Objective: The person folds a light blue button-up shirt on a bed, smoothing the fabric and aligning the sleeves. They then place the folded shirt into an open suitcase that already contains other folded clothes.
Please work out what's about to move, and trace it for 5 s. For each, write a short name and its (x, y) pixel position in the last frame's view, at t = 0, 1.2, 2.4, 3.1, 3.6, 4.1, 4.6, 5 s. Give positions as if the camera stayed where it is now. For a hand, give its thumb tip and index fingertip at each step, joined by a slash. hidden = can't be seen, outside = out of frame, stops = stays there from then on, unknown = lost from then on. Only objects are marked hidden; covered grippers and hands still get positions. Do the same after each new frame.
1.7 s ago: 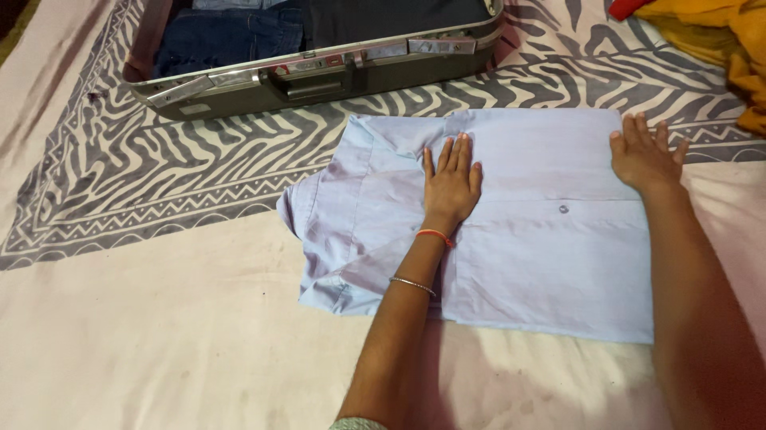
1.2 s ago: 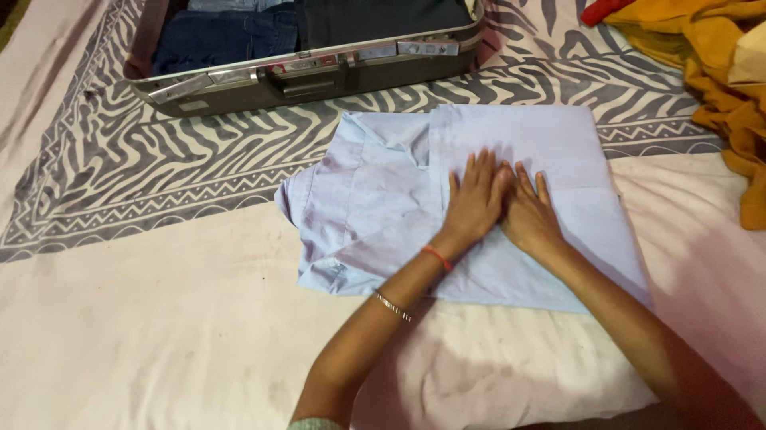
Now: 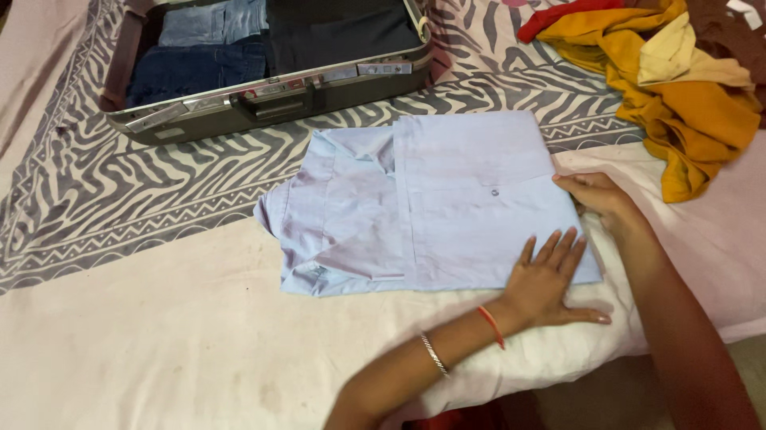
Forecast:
light blue button-up shirt: (433, 205) (459, 194) (407, 214) (393, 207) (402, 208) stops
left hand: (596, 316)/(572, 236) (531, 211)/(545, 196) (352, 270)/(339, 231) (420, 290)/(435, 256) (420, 293)/(431, 273) (392, 299)/(397, 279) (359, 293)/(376, 278) (365, 291)/(369, 275)
right hand: (555, 180)/(554, 188) (545, 82)/(548, 85) (390, 177)/(394, 152) (444, 282)/(439, 211) (483, 290)/(451, 251) (466, 309)/(452, 265) (486, 285)/(476, 277) (485, 286)/(476, 282)

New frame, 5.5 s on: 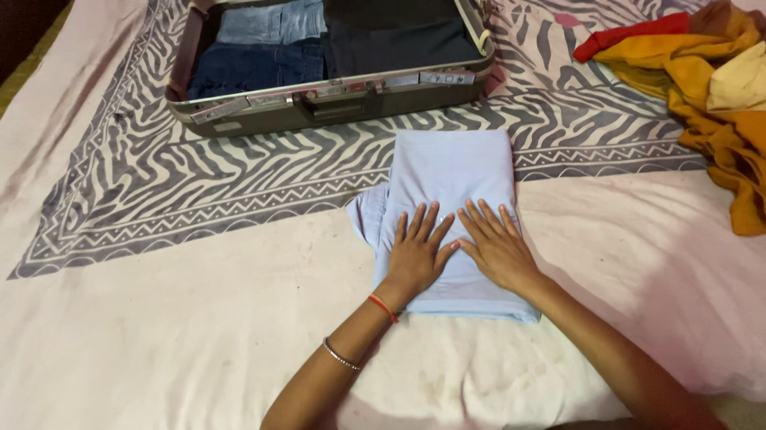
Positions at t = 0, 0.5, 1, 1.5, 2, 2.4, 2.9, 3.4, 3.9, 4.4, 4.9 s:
left hand: (456, 243)/(452, 211) (456, 247)/(451, 214) (479, 186)/(465, 159) (461, 185)/(445, 163) (460, 186)/(445, 165) (449, 180)/(446, 165) (429, 220)/(418, 186) (420, 225)/(405, 193) (400, 227)/(379, 207) (399, 255)/(365, 228) (358, 239)/(361, 244)
right hand: (460, 243)/(461, 209) (470, 185)/(482, 161) (471, 188)/(479, 162) (472, 181)/(478, 159) (483, 150)/(496, 135) (464, 176)/(471, 152) (465, 233)/(451, 205) (470, 288)/(447, 258) (460, 337)/(440, 288) (418, 299)/(401, 261) (435, 211)/(432, 195)

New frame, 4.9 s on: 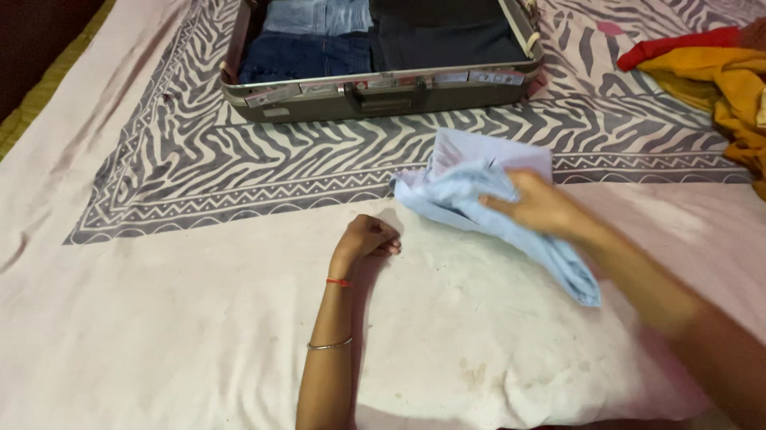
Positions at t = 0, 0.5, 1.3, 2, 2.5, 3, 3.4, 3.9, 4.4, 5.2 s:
light blue button-up shirt: (497, 205) (522, 123) (486, 226) (496, 230) (489, 224) (485, 227) (485, 227) (483, 230) (478, 227) (478, 234)
left hand: (391, 229)/(393, 234) (349, 190)/(371, 199) (383, 225)/(379, 235) (384, 256)/(376, 254) (381, 249)/(372, 250) (485, 191)/(467, 168) (432, 184)/(417, 177) (430, 187)/(440, 170) (438, 178)/(430, 169) (446, 160)/(437, 162)
right hand: (480, 203)/(477, 188) (613, 30)/(587, 37) (581, 240)/(584, 219) (386, 189)/(389, 175) (419, 170)/(416, 155) (503, 194)/(522, 174) (511, 205)/(515, 182) (476, 166)/(472, 151) (475, 160)/(472, 146) (470, 159)/(471, 154)

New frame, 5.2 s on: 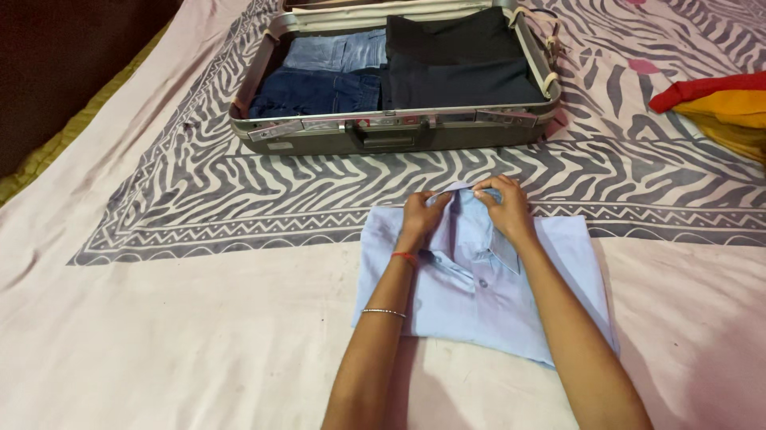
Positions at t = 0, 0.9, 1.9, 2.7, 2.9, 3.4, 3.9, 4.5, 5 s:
left hand: (450, 196)/(443, 197) (432, 182)/(423, 187) (466, 246)/(466, 238) (482, 235)/(475, 235) (482, 234)/(477, 233) (486, 238)/(477, 239) (491, 245)/(486, 245) (483, 238)/(478, 238) (488, 235)/(477, 241)
right hand: (475, 196)/(477, 191) (487, 187)/(487, 183) (486, 247)/(481, 229) (495, 247)/(495, 232) (494, 241)/(493, 229) (500, 254)/(511, 237) (503, 250)/(517, 232) (504, 242)/(511, 224) (487, 243)/(507, 219)

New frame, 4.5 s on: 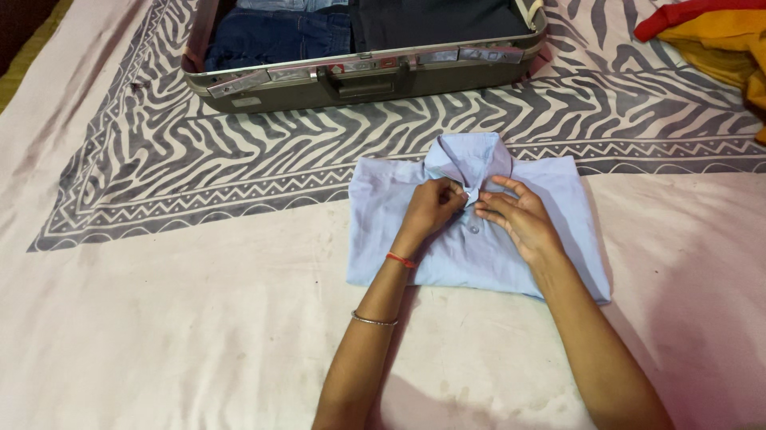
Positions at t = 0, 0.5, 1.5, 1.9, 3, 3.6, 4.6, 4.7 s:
left hand: (466, 198)/(460, 198) (471, 195)/(459, 201) (460, 188)/(458, 193) (427, 194)/(411, 167) (420, 172)/(394, 147) (501, 224)/(490, 189) (372, 159)/(364, 162) (363, 159)/(359, 159)
right hand: (487, 201)/(493, 181) (469, 203)/(491, 176) (474, 201)/(491, 183) (512, 203)/(520, 179) (525, 197)/(545, 171) (534, 179)/(552, 158) (500, 209)/(514, 180) (499, 208)/(513, 180)

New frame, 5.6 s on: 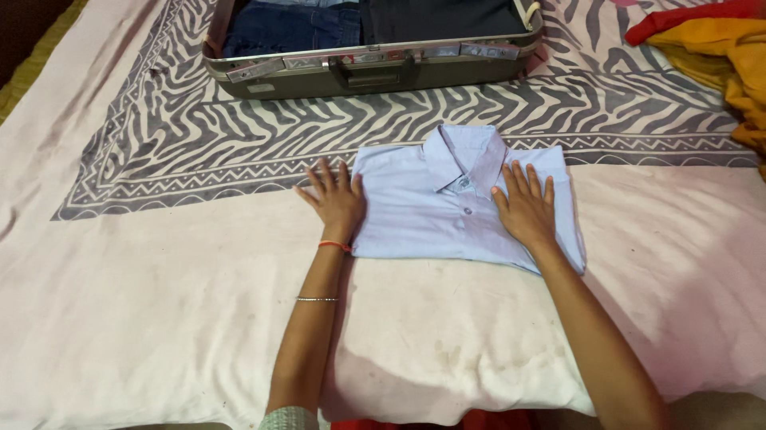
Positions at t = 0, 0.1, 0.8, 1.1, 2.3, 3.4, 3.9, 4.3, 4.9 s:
left hand: (363, 176)/(345, 159) (375, 174)/(350, 154) (479, 198)/(458, 164) (478, 198)/(458, 164) (477, 199)/(457, 164) (462, 195)/(435, 167) (384, 188)/(363, 193) (386, 193)/(376, 185) (383, 193)/(373, 185)
right hand: (494, 190)/(507, 166) (494, 189)/(508, 165) (499, 189)/(511, 165) (521, 183)/(537, 162) (511, 207)/(517, 182) (520, 172)/(543, 149) (557, 199)/(561, 208) (546, 202)/(541, 202) (550, 204)/(544, 191)

